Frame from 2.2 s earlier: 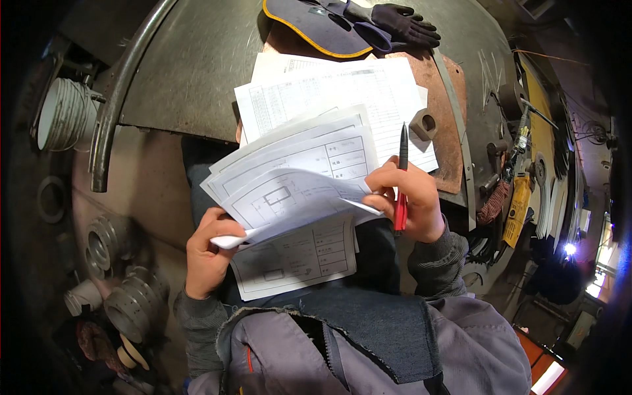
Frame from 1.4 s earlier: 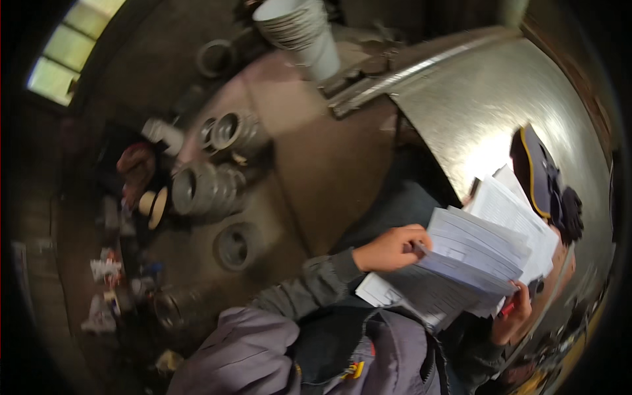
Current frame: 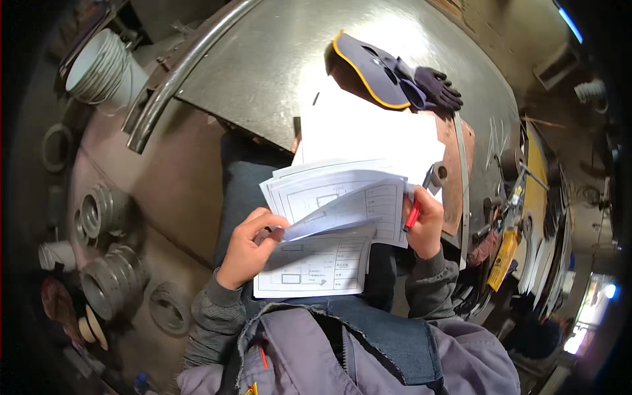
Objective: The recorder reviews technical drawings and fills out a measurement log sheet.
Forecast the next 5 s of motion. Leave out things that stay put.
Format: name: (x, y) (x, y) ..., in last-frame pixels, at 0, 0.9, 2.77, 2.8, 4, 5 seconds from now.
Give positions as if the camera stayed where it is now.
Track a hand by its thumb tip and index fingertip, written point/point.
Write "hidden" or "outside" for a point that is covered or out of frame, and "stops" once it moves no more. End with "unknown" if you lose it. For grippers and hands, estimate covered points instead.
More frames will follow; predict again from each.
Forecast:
red and black pen: (418, 202) (425, 198) (429, 204) (429, 204) (422, 224) (415, 223)
left hand: (279, 236)/(286, 227) (265, 241)/(279, 231) (267, 236)/(277, 228) (267, 236)/(277, 228) (279, 225)/(260, 186) (277, 239)/(281, 222)
right hand: (403, 200)/(402, 191) (401, 202)/(404, 194) (404, 204)/(408, 203) (403, 204)/(408, 202) (405, 250)/(421, 243) (390, 250)/(390, 233)

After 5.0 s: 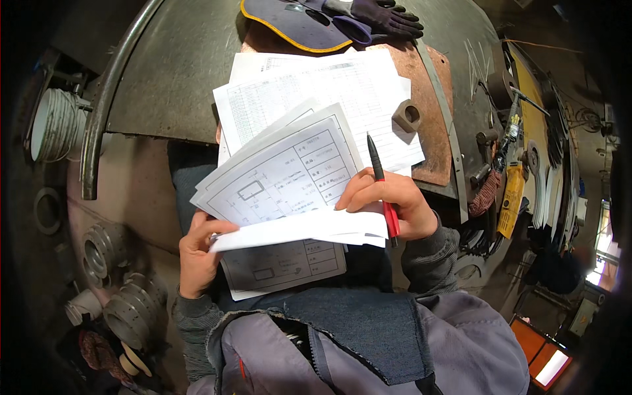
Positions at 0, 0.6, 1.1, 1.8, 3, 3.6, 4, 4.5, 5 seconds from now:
red and black pen: (383, 190) (392, 157) (387, 162) (391, 160) (395, 168) (384, 187) (398, 157) (387, 174) (384, 187)
left hand: (235, 240)/(232, 222) (237, 241)/(236, 231) (237, 240)/(237, 230) (236, 239)/(238, 230) (238, 241)/(236, 230) (230, 232)/(200, 198) (233, 238)/(233, 230) (230, 239)/(226, 224) (227, 241)/(224, 221)
right hand: (357, 229)/(352, 209) (358, 171)/(366, 163) (352, 183)/(363, 169) (354, 174)/(367, 165) (352, 182)/(369, 175) (366, 227)/(373, 214) (358, 174)/(373, 163) (352, 198)/(371, 191) (363, 240)/(376, 220)

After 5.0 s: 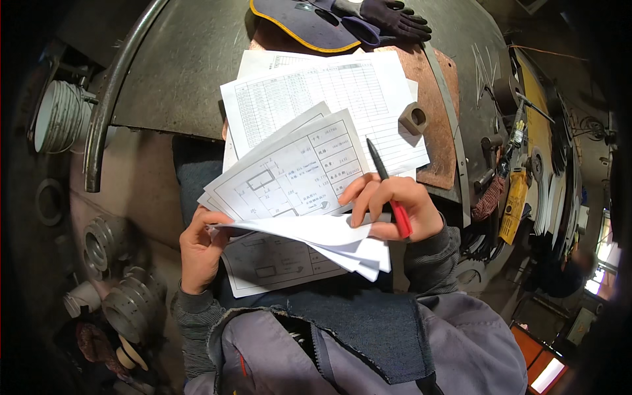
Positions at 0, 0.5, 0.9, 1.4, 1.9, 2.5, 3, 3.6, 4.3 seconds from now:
red and black pen: (389, 189) (407, 160) (407, 162) (407, 160) (399, 155) (396, 152) stops
left hand: (229, 238)/(227, 218) (237, 235)/(233, 228) stops
right hand: (367, 241)/(380, 221) (372, 172)/(379, 159) (371, 175)/(378, 166) (372, 174)/(376, 161) (365, 163)/(373, 156) (363, 160)/(375, 158) (363, 161)/(373, 156) (361, 161)/(370, 155) (360, 162)/(367, 156)

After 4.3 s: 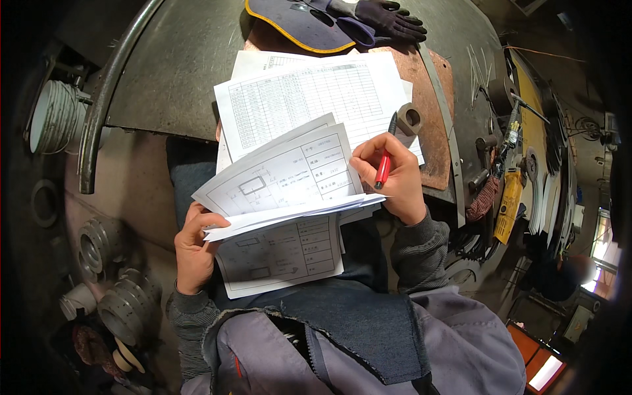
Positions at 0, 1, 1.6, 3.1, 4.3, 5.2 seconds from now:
red and black pen: (387, 153) (389, 154) (384, 152) (404, 160) (399, 168) (395, 168)
right hand: (354, 163)/(361, 157) (357, 163)/(365, 158) (351, 164)/(358, 159) (365, 174)/(381, 165) (370, 192)/(386, 191) (366, 190)/(381, 186)

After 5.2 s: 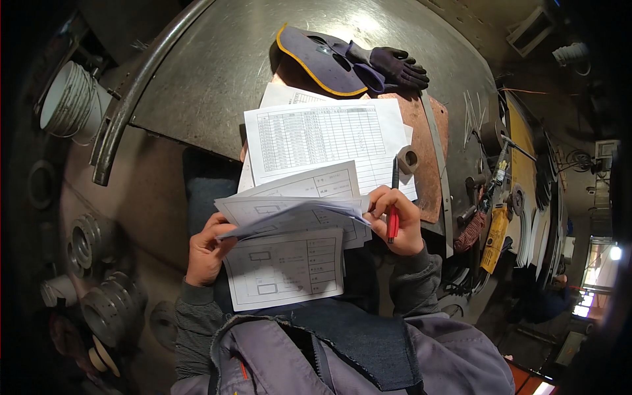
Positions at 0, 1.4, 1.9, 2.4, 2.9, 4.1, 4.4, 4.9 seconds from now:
stack of technical drawing sheets: (291, 232) (296, 228) (294, 228) (297, 225) (299, 216) (296, 219) (298, 223) (298, 228)
red and black pen: (393, 200) (392, 188) (388, 191) (390, 190) (395, 186) (393, 202) (394, 197) (397, 194)
left hand: (236, 242)/(236, 232) (245, 245)/(252, 237) (243, 244)/(248, 236) (237, 243)/(243, 232) (229, 234)/(232, 213) (236, 226)/(229, 202) (237, 230)/(224, 203) (229, 257)/(218, 235)
right hand: (367, 218)/(380, 215) (363, 191)/(370, 188) (359, 189)/(368, 186) (360, 187)/(370, 186) (366, 181)/(372, 179) (364, 204)/(374, 199) (366, 198)/(374, 191) (367, 196)/(379, 192)

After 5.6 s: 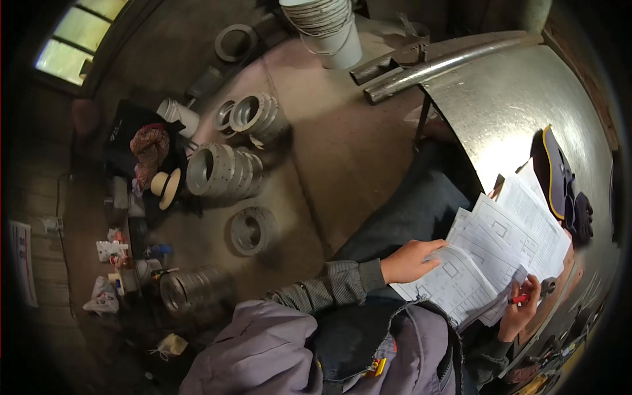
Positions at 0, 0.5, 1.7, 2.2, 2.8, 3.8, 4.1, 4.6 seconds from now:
stack of technical drawing sheets: (472, 267) (457, 267) (470, 273) (469, 271) (476, 270) (481, 274) (476, 273) (472, 272)
red and black pen: (525, 295) (516, 289) (527, 315) (510, 318) (526, 307) (528, 318) (515, 321) (523, 318)
left hand: (441, 262)/(447, 244) (408, 266)/(424, 266) (412, 252)/(418, 222) (403, 246)/(409, 236) (424, 256)/(433, 249) (422, 262)/(430, 257) (414, 258)/(422, 253) (411, 242)/(415, 235)
right hand: (517, 284)/(529, 275) (511, 275)/(518, 274) (514, 301)/(524, 298) (499, 306)/(508, 301) (511, 298)/(527, 290) (509, 306)/(521, 300) (500, 313)/(512, 303) (513, 304)/(519, 305)

